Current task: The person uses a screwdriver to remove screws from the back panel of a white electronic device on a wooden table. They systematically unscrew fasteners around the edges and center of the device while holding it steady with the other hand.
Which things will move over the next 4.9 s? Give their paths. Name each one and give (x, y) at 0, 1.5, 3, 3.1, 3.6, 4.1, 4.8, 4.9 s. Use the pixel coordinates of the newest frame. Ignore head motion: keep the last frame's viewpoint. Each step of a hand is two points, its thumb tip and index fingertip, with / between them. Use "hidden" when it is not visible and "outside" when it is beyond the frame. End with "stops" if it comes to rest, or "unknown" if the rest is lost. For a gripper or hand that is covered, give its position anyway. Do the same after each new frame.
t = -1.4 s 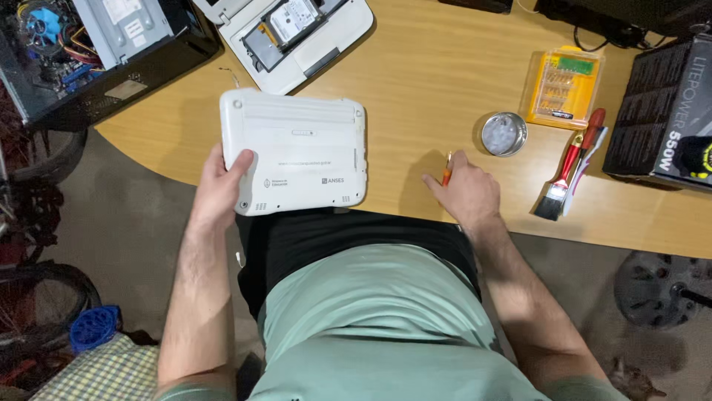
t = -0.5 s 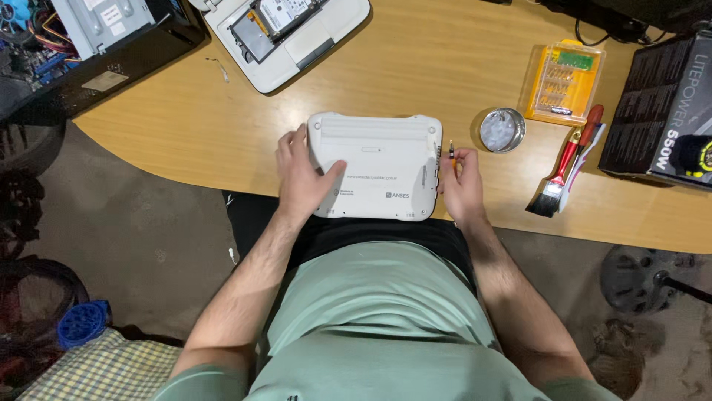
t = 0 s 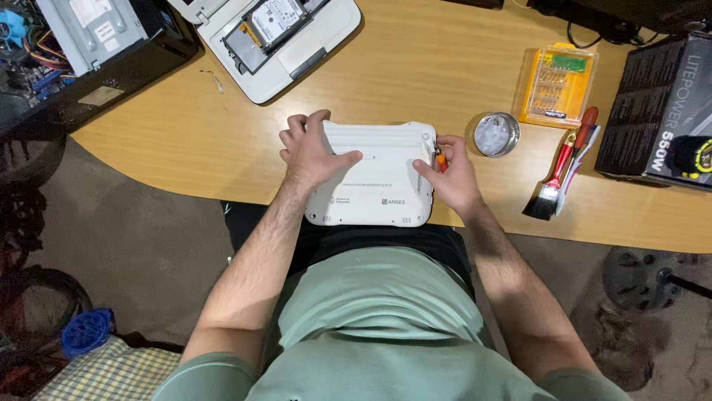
orange and red screwdriver: (439, 159) (432, 172) (400, 179) (400, 180) (400, 183) (401, 181) (427, 165) (436, 168)
long white laptop battery: (372, 136) (371, 134) (374, 132) (375, 125) (265, 129) (188, 129) (161, 125) (161, 125)
left hand: (361, 160)/(326, 116) (375, 155)/(378, 118) (370, 133)/(372, 126) (372, 135)/(371, 123) (277, 154)/(251, 135) (207, 149)/(178, 133) (319, 165)/(303, 143) (353, 177)/(345, 155)
right hand: (415, 164)/(436, 145) (429, 170)/(431, 162) (396, 177)/(401, 165) (395, 179)/(400, 167) (393, 180)/(397, 168) (396, 180)/(401, 169) (433, 168)/(427, 156) (439, 165)/(442, 157)

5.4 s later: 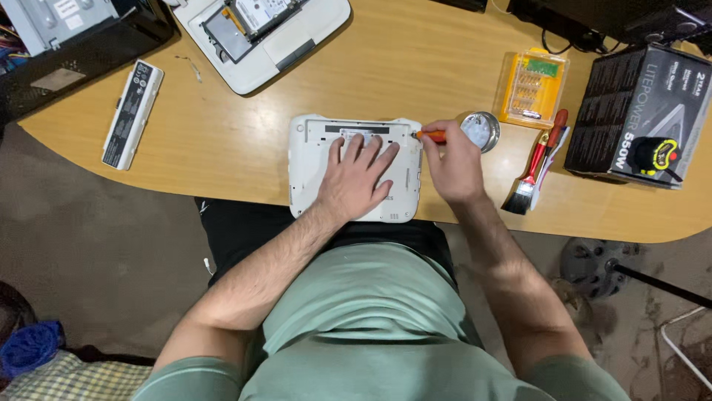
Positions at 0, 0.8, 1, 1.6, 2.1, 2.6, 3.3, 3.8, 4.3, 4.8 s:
orange and red screwdriver: (432, 136) (425, 135) (424, 135) (414, 131) (412, 136) (414, 140) (414, 141) (415, 142) stops
left hand: (392, 182)/(395, 144) (401, 184)/(398, 144) (401, 184)/(398, 143) (399, 185)/(397, 145) (398, 201)/(396, 156) stops
right hand: (423, 137)/(428, 129) (418, 136)/(422, 130) (415, 140)/(417, 131) (410, 132)/(408, 121) (411, 142)/(410, 133) (412, 141)/(416, 138) (412, 144)/(407, 136) stops

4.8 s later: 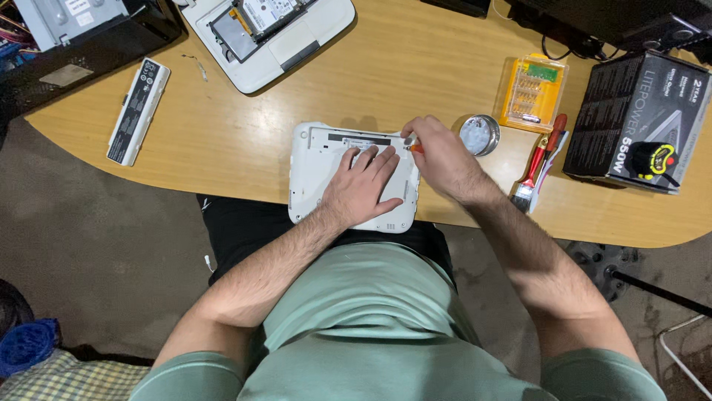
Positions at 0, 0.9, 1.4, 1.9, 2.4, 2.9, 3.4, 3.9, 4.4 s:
orange and red screwdriver: (416, 148) (415, 148) (418, 143) (418, 144) (429, 156) (423, 173) (420, 181) (422, 185) (450, 174)
left hand: (402, 200)/(396, 158) (401, 201)/(396, 158) (402, 200)/(396, 157) (401, 200)/(396, 156) (403, 192)/(395, 155) (389, 168)/(392, 162) (392, 170)/(393, 170) (398, 178)/(399, 186) (398, 184)/(401, 172)
right hand: (411, 149)/(406, 134) (409, 154)/(411, 135) (411, 147)/(414, 135) (416, 147)/(413, 131) (422, 156)/(430, 132) (416, 169)/(429, 154) (410, 184)/(423, 162) (398, 184)/(401, 177) (436, 164)/(436, 162)

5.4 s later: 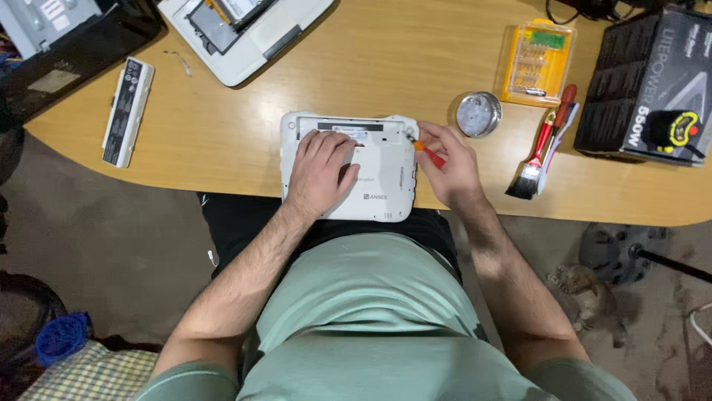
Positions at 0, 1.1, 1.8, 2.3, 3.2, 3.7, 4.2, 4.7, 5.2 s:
orange and red screwdriver: (425, 150) (392, 126) (382, 121) (387, 122) (385, 124) (386, 122) (389, 126) (402, 135) (398, 135)
left hand: (357, 165)/(354, 143) (374, 168)/(369, 141) stops
right hand: (421, 152)/(421, 121) (390, 128)/(389, 129) (381, 127)/(371, 115) (381, 127)/(379, 99) (377, 127)/(378, 106) (383, 127)/(378, 106) (385, 130)/(375, 108) (399, 139)/(399, 119) (396, 137)/(394, 127)

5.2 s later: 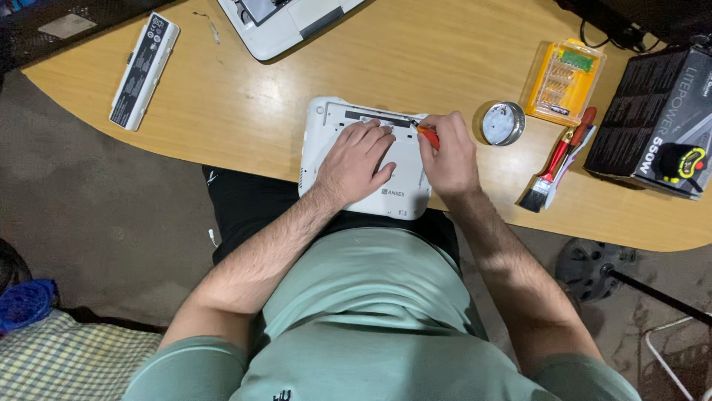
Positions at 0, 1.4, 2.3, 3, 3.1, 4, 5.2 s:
orange and red screwdriver: (426, 133) (427, 149) (419, 151) (424, 154) (458, 149) (437, 138) (382, 112)
left hand: (395, 163)/(393, 137) (392, 147)/(390, 124) (393, 154)/(388, 148) (396, 168)/(385, 159) (395, 164)/(387, 155) (387, 161)/(384, 134) (388, 162)/(382, 133)
right hand: (423, 135)/(423, 124) (419, 145)/(432, 136) (396, 156)/(398, 147) (405, 161)/(406, 158) (438, 145)/(440, 149) (431, 141)/(437, 125) (384, 116)/(383, 109)

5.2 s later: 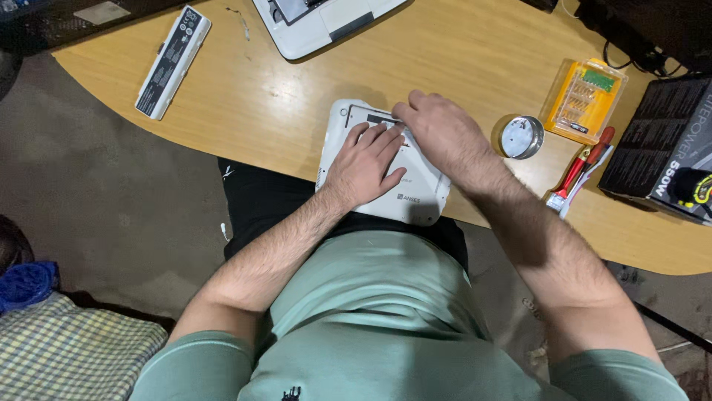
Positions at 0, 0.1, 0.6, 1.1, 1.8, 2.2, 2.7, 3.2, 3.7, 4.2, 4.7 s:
orange and red screwdriver: (404, 119) (406, 119) (408, 117) (407, 119) (405, 120) (407, 120) (411, 123) (412, 128) (419, 135) (417, 136) (410, 153)
left hand: (405, 169)/(402, 140) (405, 169)/(402, 139) (405, 169)/(401, 139) (406, 170)/(402, 140) (405, 170)/(401, 140) (405, 170)/(401, 140) (405, 169)/(402, 139) (405, 170)/(401, 140) (406, 168)/(401, 139) (403, 169)/(400, 138) (391, 145)/(392, 139)
right hand: (406, 124)/(405, 116) (401, 123)/(408, 113) (405, 119)/(410, 102) (403, 125)/(407, 106) (410, 129)/(404, 114) (410, 125)/(404, 109) (413, 126)/(402, 109) (406, 134)/(410, 112) (416, 139)/(418, 131) (417, 141)/(416, 131) (410, 156)/(406, 144)

